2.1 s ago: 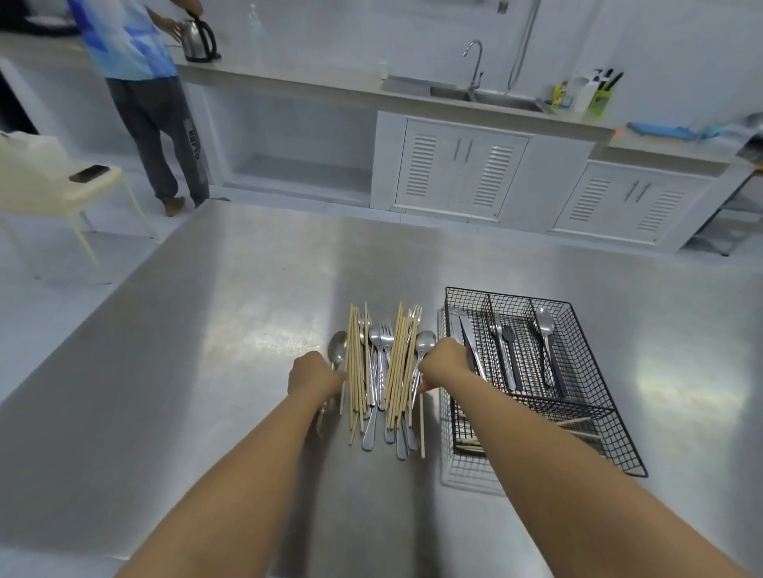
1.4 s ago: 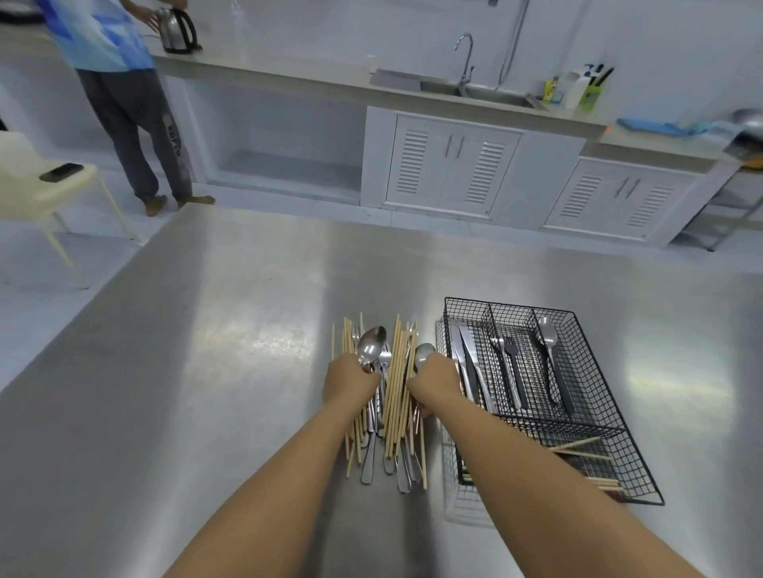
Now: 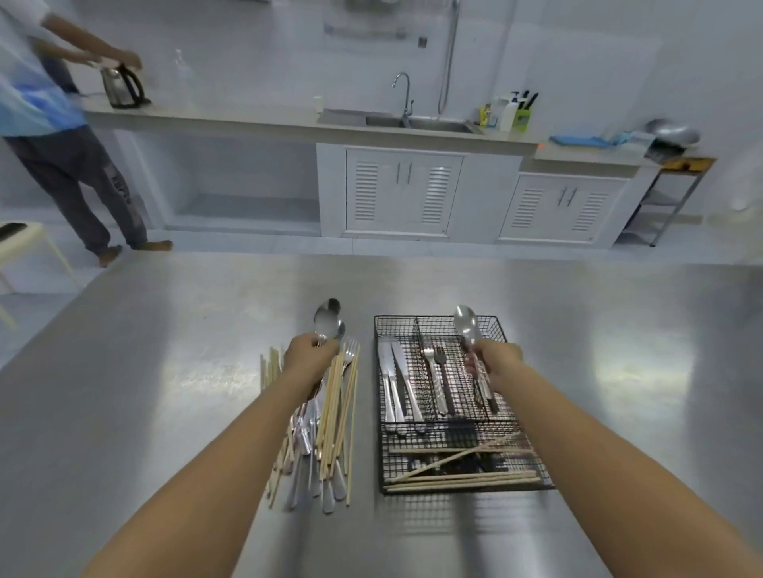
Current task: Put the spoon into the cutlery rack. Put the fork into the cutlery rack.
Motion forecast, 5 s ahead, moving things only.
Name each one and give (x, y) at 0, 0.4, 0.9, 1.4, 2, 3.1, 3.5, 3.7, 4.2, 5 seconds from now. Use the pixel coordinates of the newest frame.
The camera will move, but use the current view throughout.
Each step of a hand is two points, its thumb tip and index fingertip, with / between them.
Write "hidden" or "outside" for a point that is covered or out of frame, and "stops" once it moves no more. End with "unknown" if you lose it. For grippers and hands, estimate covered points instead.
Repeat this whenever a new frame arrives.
pair of steel spoons: (320, 346) (414, 343) (486, 372) stops
steel spoon: (475, 353) (492, 363) (483, 367) hidden hidden hidden hidden hidden hidden hidden
bunch of steel forks: hidden (293, 389) (293, 389) (293, 389) (293, 389) (289, 398) (284, 404) (284, 403) (287, 399) (285, 393)
left hand: (338, 343)/(333, 352) (422, 346)/(423, 351) (493, 378)/(487, 349) (488, 364)/(476, 352) (343, 363)/(340, 366) (286, 400)/(277, 405) (272, 405)/(263, 383) (275, 401)/(270, 394) (271, 397)/(274, 375) (282, 373)/(278, 374)
right hand: (468, 352)/(472, 354) (495, 371)/(496, 372) (546, 359)/(537, 361) (534, 365)/(524, 365) (448, 358)/(441, 358) (315, 415)/(319, 399) (339, 391)/(337, 386) (349, 386)/(347, 383) (344, 379)/(346, 376) (341, 374)/(350, 372)

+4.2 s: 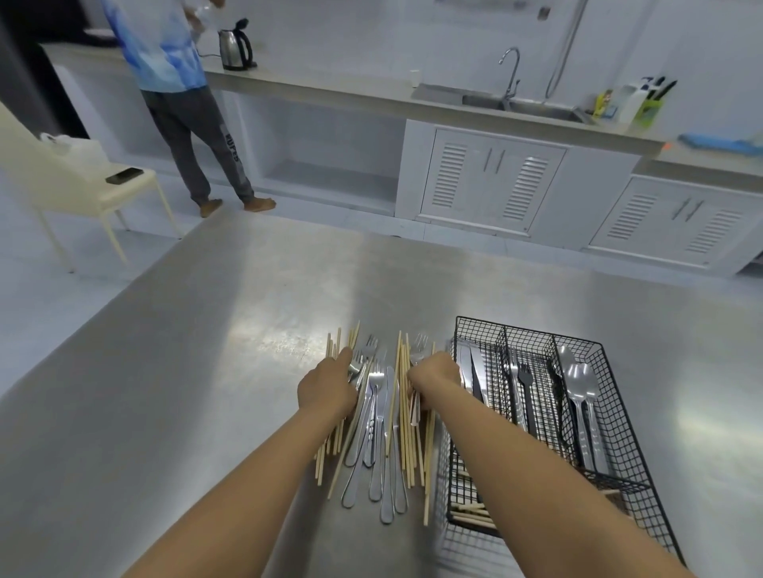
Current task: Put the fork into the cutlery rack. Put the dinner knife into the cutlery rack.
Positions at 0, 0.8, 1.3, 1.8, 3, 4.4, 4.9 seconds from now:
bunch of steel forks: (356, 387) (356, 381) (354, 382) (354, 381) (435, 365) (526, 400) (526, 400)
bunch of steel forks: (417, 384) (418, 382) (384, 404) (385, 405) (546, 401) (553, 414) (541, 409)
left hand: (342, 382)/(347, 360) (356, 360)/(352, 360) (351, 386)/(348, 378) (351, 384)/(344, 383) (451, 363)/(453, 366) (459, 344)/(466, 344) (352, 389)/(350, 388)
right hand: (417, 378)/(418, 375) (415, 373)/(423, 371) (370, 400)/(384, 402) (383, 402)/(391, 404) (536, 403)/(535, 398) (562, 404)/(554, 407) (539, 416)/(531, 412)

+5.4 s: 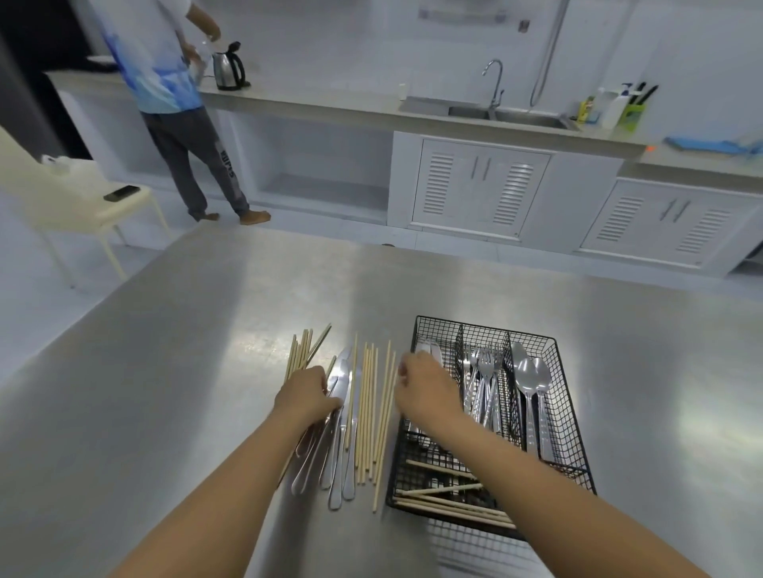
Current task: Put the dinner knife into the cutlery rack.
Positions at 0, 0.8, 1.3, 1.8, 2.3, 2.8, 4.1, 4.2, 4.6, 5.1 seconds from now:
bunch of steel dinner knives: (320, 427) (319, 427) (316, 426) (318, 424) (315, 399) (309, 384) (390, 363) (397, 364) (433, 389) (438, 392)
bunch of steel dinner knives: (345, 435) (344, 438) (341, 439) (348, 433) (349, 437) (360, 428) (434, 393) (436, 392) (445, 391) (445, 391)
left hand: (341, 398)/(326, 389) (336, 419)/(325, 407) (332, 416)/(326, 412) (333, 418)/(327, 416) (320, 388)/(329, 392) (318, 362)/(324, 373) (398, 354)/(405, 338) (405, 358)/(414, 343) (439, 382)/(434, 373) (434, 373)/(434, 358)
right hand: (407, 378)/(401, 371) (364, 431)/(363, 424) (354, 429)/(357, 426) (348, 427)/(356, 424) (339, 440)/(345, 430) (361, 434)/(361, 424) (433, 391)/(434, 389) (437, 390)/(441, 386) (473, 381)/(466, 374) (480, 394)/(471, 384)

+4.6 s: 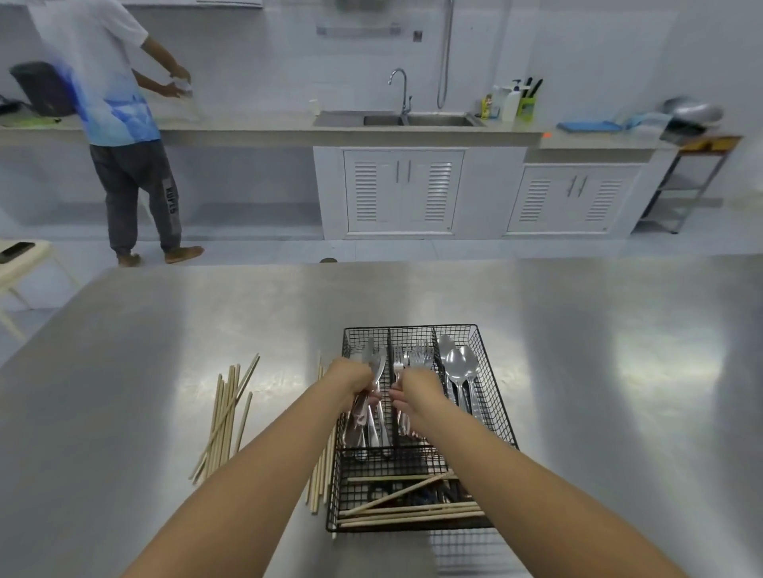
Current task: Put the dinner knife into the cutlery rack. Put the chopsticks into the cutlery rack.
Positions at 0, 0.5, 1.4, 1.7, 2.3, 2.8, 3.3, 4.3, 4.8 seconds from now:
bundle of wooden chopsticks: (224, 423) (224, 423) (223, 437) (244, 434) (258, 437) (255, 437) (254, 430) (239, 362) (256, 364)
bundle of wooden chopsticks: (323, 447) (323, 447) (323, 447) (317, 431) (317, 433) (315, 436) (312, 439) (306, 349) (314, 356)
left hand: (370, 391)/(366, 383) (365, 383)/(365, 368) (266, 427)/(209, 425) (251, 434)/(240, 423) (247, 434)/(255, 431) (259, 435)/(258, 434) (257, 423)/(254, 425) (248, 329)/(250, 374) (267, 336)/(271, 360)
right hand: (402, 383)/(396, 377) (409, 394)/(402, 385) (276, 437)/(313, 422) (271, 447)/(319, 413) (286, 430)/(325, 394) (303, 416)/(323, 387) (313, 426)/(315, 418) (283, 321)/(293, 365) (286, 329)/(302, 367)

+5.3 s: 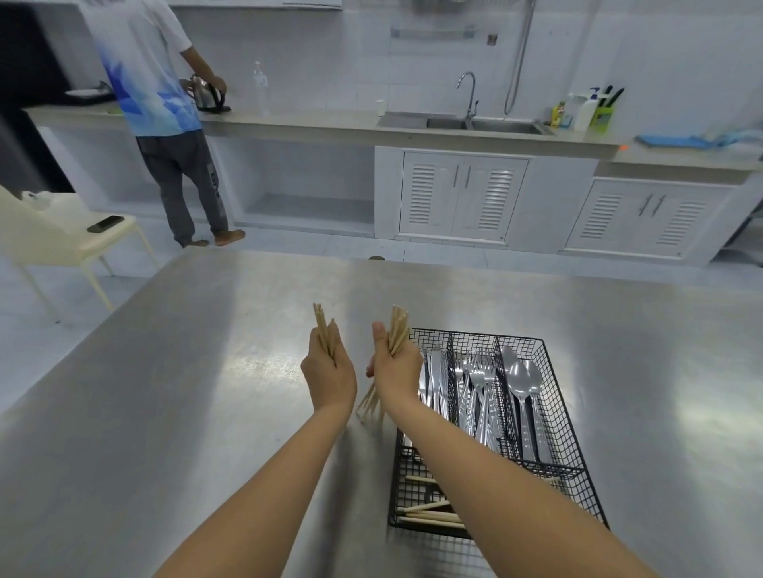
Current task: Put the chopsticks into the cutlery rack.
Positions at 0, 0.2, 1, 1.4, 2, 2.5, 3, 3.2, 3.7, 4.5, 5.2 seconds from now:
black wire cutlery rack: (488, 429) (488, 429) (488, 429) (488, 429) (488, 429) (488, 429) (488, 429) (488, 429) (488, 429) (487, 436) (461, 419)
bundle of wooden chopsticks: (330, 364) (331, 369) (355, 341) (412, 352) (478, 395) (484, 398) (506, 412) (532, 430) (535, 516) (524, 532) (524, 532)
bundle of wooden chopsticks: (387, 361) (383, 366) (440, 349) (529, 481) (524, 534) outside stops
left hand: (331, 322)/(341, 347) (343, 326)/(345, 358) (355, 300)/(356, 341) (403, 295)/(394, 332) (455, 326)/(438, 361) (462, 334)/(444, 365) (479, 342)/(460, 375) (505, 361)/(483, 386) (520, 500)/(511, 496) (397, 404)/(392, 397) (389, 400)/(406, 414)
right hand: (375, 319)/(369, 357) (358, 322)/(368, 356) (411, 305)/(411, 345) (473, 463)/(477, 460) (478, 492)/(464, 475) (585, 523)/(583, 507) (538, 499)/(532, 493) (524, 495)/(512, 486) (593, 454)/(578, 453) (582, 463)/(579, 449) (549, 448)/(535, 425)

